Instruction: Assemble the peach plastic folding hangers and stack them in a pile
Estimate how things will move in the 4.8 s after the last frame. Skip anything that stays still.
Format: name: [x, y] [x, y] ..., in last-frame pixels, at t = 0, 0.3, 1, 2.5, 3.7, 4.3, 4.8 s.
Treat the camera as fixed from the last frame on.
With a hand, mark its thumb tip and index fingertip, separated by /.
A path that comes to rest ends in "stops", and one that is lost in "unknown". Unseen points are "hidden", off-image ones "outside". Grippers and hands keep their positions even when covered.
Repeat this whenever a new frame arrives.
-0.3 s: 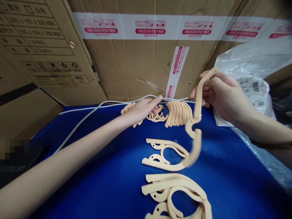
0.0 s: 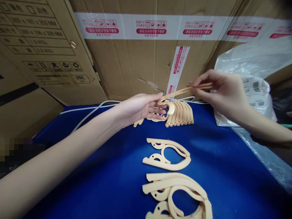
peach folding hanger: [176, 94] [172, 93] [171, 100] [189, 112] hidden hidden hidden
peach folding hanger: [169, 155] [169, 155] [169, 155] [169, 154] [172, 146] [202, 123] [223, 119]
peach hanger end piece: hidden hidden hidden hidden hidden [160, 98] [126, 112]
left hand: [164, 98]/[167, 103] [162, 96]/[164, 103] [155, 94]/[151, 103] [159, 141]/[159, 137] [162, 137]/[158, 141] [164, 93]/[157, 102] [134, 103]/[127, 105]
right hand: [193, 89]/[195, 87] [189, 90]/[183, 87] [172, 97]/[174, 106] [191, 113]/[188, 112] [185, 120]/[179, 118] [179, 99]/[183, 107] [194, 86]/[183, 87]

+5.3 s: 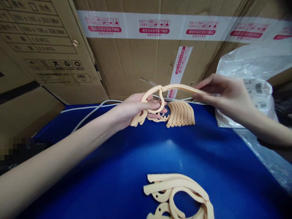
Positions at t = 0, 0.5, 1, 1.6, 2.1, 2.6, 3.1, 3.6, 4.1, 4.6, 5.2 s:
peach folding hanger: [160, 94] [163, 114] [153, 113] [153, 122] [150, 118] [147, 115] [161, 101] [154, 104] [155, 104] [160, 112] [168, 98]
peach hanger arm piece: hidden hidden [191, 100] [198, 113] [193, 112] hidden hidden hidden hidden hidden hidden
left hand: [165, 107]/[168, 105] [174, 115]/[179, 117] [166, 117]/[165, 117] [170, 102]/[171, 118] [161, 103]/[169, 117] [161, 94]/[158, 107] [149, 89]/[150, 95] [148, 86]/[150, 93] [149, 87]/[151, 93] [156, 97]/[157, 101] [157, 100]/[157, 105]
right hand: [192, 95]/[195, 92] [190, 108]/[180, 100] [191, 101]/[192, 107] [193, 107]/[193, 105] [191, 105]/[190, 102] [176, 93]/[174, 108] [159, 93]/[164, 103] [193, 110]/[199, 121] [191, 110]/[201, 121] [174, 95]/[177, 106] [169, 99]/[169, 97]

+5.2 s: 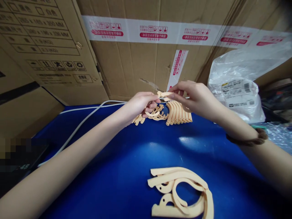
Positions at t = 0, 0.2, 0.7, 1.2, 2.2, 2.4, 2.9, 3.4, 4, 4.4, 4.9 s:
peach folding hanger: [168, 96] [175, 97] [211, 106] [196, 102] [174, 95] [188, 87] [182, 100] [173, 114] hidden hidden hidden
peach folding hanger: [182, 190] [182, 190] [182, 190] [182, 190] [182, 190] [182, 190] [182, 190] [182, 190] [183, 189] [185, 187] [186, 144]
peach hanger hook: hidden hidden [160, 97] [158, 111] hidden hidden hidden hidden hidden hidden hidden
peach hanger end piece: hidden hidden hidden hidden [161, 92] [144, 99] [135, 110] hidden hidden hidden hidden
left hand: [158, 98]/[159, 103] [159, 99]/[158, 106] [159, 98]/[159, 105] [162, 93]/[160, 106] [159, 88]/[160, 98] [145, 91]/[148, 98] [142, 103]/[140, 103] [165, 117]/[162, 118] [161, 201]/[161, 169] [156, 172]/[159, 172] [167, 101]/[165, 109]
right hand: [169, 97]/[169, 95] [172, 95]/[171, 94] [188, 77]/[182, 86] [205, 67]/[200, 66] [175, 92]/[174, 100] [185, 82]/[180, 90] [176, 102]/[175, 102] [178, 111]/[171, 114] [173, 109]/[175, 105] [170, 110]/[172, 104] [167, 110]/[167, 113]

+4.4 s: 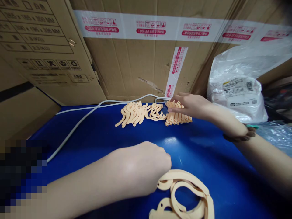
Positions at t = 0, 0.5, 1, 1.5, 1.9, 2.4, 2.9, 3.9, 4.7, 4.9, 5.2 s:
peach folding hanger: [183, 192] [184, 147] [211, 123] [216, 103] [156, 88] [158, 94] [143, 112] [147, 103] [164, 110] stops
peach hanger end piece: hidden hidden [151, 91] [132, 113] hidden hidden hidden hidden hidden hidden hidden
peach hanger arm piece: hidden hidden hidden hidden hidden hidden [187, 102] [175, 105] hidden hidden hidden
left hand: [154, 176]/[156, 176] [165, 102]/[163, 110] [153, 84]/[146, 96] [143, 94]/[139, 95] [159, 98]/[162, 92] [158, 112]/[162, 105] [149, 120]/[145, 109] [157, 99]/[149, 104] [168, 118]/[171, 113] stops
right hand: [169, 110]/[172, 104] [164, 112]/[165, 114] [176, 94]/[175, 105] [196, 74]/[190, 72] [184, 85]/[186, 80] [176, 94]/[174, 97] [184, 98]/[182, 99] [175, 104]/[175, 98] [174, 112]/[169, 101] [174, 114]/[168, 102] [174, 115]/[168, 101]

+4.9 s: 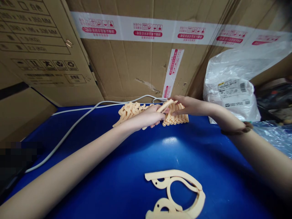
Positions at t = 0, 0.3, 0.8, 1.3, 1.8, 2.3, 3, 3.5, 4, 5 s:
peach folding hanger: [161, 110] [160, 111] [159, 111] [160, 111] [158, 110] [158, 110] [158, 110] [158, 109] [157, 106] [203, 102]
left hand: [165, 119]/[169, 114] [166, 120]/[169, 114] [167, 118]/[168, 113] [167, 118]/[170, 112] [166, 117]/[169, 113] [167, 118]/[168, 113] [168, 117]/[170, 114] [167, 116]/[169, 111] [159, 76]/[166, 100] [160, 93]/[159, 103]
right hand: [171, 114]/[165, 103] [171, 115]/[165, 102] [173, 124]/[165, 101] [171, 127]/[165, 99] [171, 128]/[164, 98] [170, 127]/[167, 91] [170, 126]/[164, 98] [169, 125]/[163, 97] [164, 96]/[162, 105] [185, 74]/[179, 82]

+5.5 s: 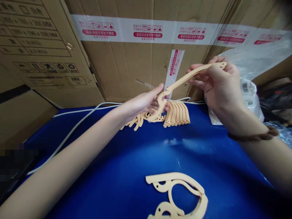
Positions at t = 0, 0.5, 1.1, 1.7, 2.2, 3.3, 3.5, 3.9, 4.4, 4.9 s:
peach folding hanger: [178, 84] [167, 89] [186, 102] [186, 90] [182, 106] [183, 112] hidden hidden hidden hidden
peach folding hanger: [178, 196] [178, 196] [178, 196] [178, 196] [179, 194] [181, 192] [180, 181] [177, 148] [216, 130] [217, 121]
peach hanger end piece: hidden hidden hidden hidden hidden hidden hidden hidden [141, 98] [130, 114]
left hand: [164, 87]/[167, 106] [161, 86]/[165, 99] [131, 106]/[126, 108] [154, 154]/[151, 145] [154, 193]/[149, 171] [166, 190]/[158, 174] [172, 163]/[166, 155] [160, 107]/[162, 114] [141, 89]/[139, 98] [134, 105]/[127, 103]
right hand: [200, 70]/[210, 65] [175, 93]/[173, 96] [181, 97]/[182, 103] [180, 87]/[182, 86] [184, 105]/[184, 104] [179, 116]/[174, 115] [169, 127]/[167, 127] [164, 113]/[165, 111] [179, 99]/[180, 108] [189, 85]/[179, 90]

